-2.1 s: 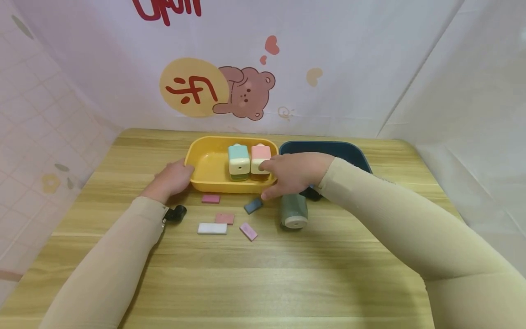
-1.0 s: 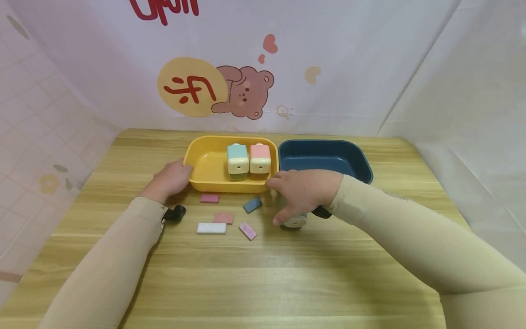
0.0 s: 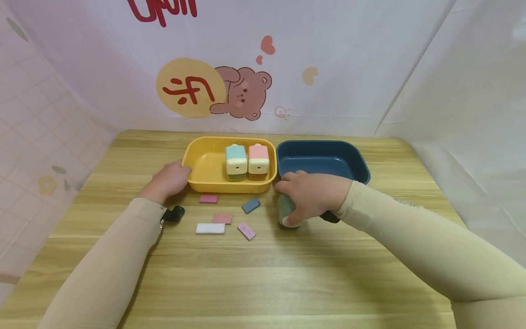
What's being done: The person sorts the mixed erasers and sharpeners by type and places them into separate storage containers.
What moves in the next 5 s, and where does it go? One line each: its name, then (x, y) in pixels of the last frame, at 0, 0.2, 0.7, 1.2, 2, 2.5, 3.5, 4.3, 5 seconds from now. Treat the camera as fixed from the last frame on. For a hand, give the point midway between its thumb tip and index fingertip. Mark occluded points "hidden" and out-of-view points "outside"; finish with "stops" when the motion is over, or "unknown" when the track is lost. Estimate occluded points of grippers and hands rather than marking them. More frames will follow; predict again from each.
gray-green cylindrical pencil sharpener: (289, 211) (289, 211) (287, 212) (287, 213) (287, 212) (287, 212) (285, 212) (280, 209) (272, 203)
right hand: (281, 208) (283, 210) (284, 216) (286, 217) (285, 217) (284, 217) (284, 217) (277, 213) (270, 205)

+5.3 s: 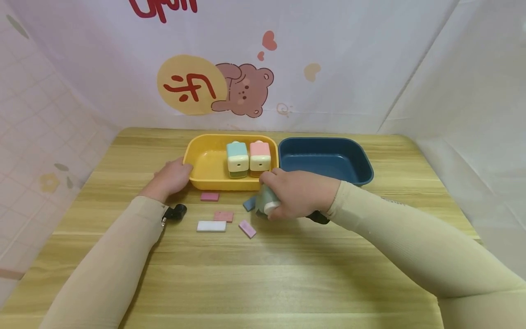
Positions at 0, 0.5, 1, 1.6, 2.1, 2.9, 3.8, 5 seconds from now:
gray-green cylindrical pencil sharpener: (268, 200) (261, 201) (255, 196) (251, 192) (247, 177) (217, 146) (208, 152) (211, 161)
right hand: (267, 202) (260, 204) (253, 197) (248, 193) (241, 179) (212, 144) (201, 151) (208, 162)

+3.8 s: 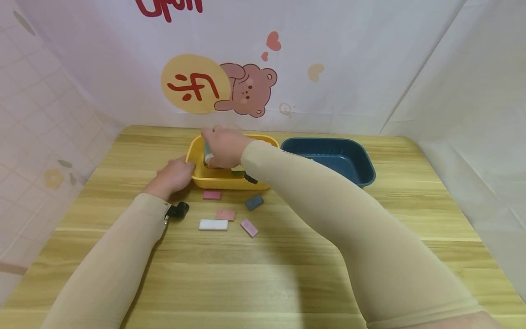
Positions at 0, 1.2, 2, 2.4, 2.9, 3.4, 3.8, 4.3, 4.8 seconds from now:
gray-green cylindrical pencil sharpener: (210, 152) (213, 161) (214, 162) (214, 162) (218, 160) stops
right hand: (204, 150) (211, 162) (210, 161) (211, 162) (208, 151) (262, 124) (329, 125) (362, 142) (369, 160)

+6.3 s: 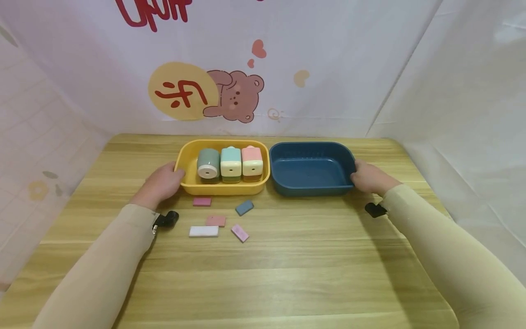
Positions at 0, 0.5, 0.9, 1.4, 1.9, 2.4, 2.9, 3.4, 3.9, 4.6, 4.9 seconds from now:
left hand: (183, 168) (171, 152) (187, 176) (225, 225) (225, 231) (223, 230) (224, 230) (223, 230) (223, 228) (223, 226) (222, 224)

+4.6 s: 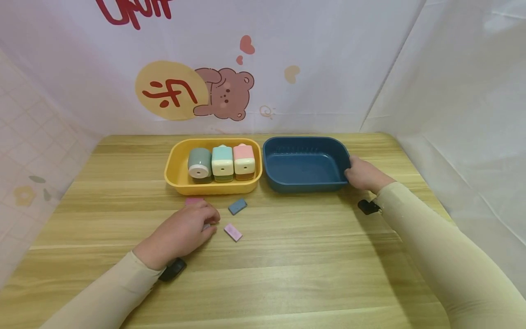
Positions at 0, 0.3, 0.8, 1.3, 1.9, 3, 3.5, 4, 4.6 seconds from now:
left hand: (215, 227) (214, 225) (215, 221) (218, 217) (222, 216) (232, 219) (236, 220) stops

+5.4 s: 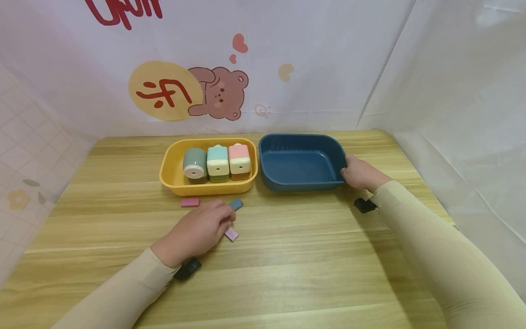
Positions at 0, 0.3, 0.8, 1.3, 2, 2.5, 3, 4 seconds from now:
left hand: (232, 224) (230, 225) (231, 223) (236, 217) (262, 193) (288, 171) (295, 156) (292, 166)

